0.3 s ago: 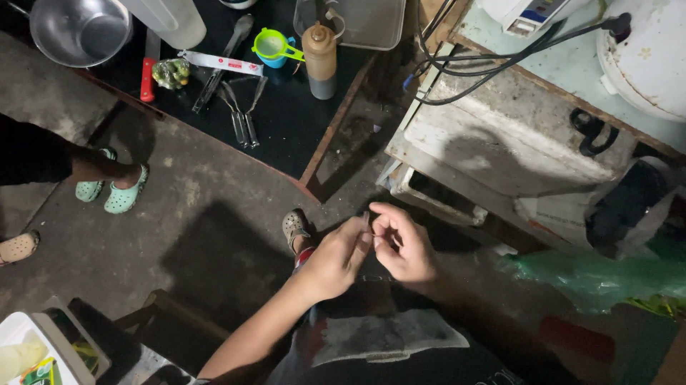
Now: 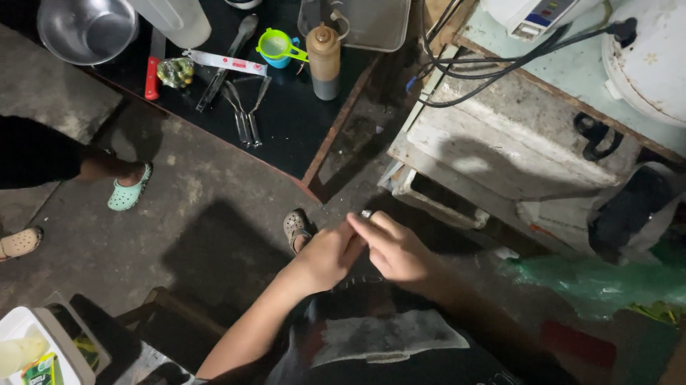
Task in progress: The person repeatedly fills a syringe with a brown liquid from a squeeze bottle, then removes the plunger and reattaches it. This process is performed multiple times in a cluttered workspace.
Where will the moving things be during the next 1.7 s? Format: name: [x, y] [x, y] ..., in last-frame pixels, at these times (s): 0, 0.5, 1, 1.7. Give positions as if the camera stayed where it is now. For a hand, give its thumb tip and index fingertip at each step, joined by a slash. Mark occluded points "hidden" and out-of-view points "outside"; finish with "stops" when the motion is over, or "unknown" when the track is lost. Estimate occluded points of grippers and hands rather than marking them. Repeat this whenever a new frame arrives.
small clear syringe barrel: [363, 222] [371, 215] [361, 231] [347, 230]
left hand: [364, 240]/[363, 243] [367, 230]/[366, 222] [355, 218]/[364, 228] [352, 215]/[360, 221]
right hand: [372, 241]/[349, 219] [380, 224]/[366, 197] [373, 218]/[357, 198] [376, 212]/[386, 223]

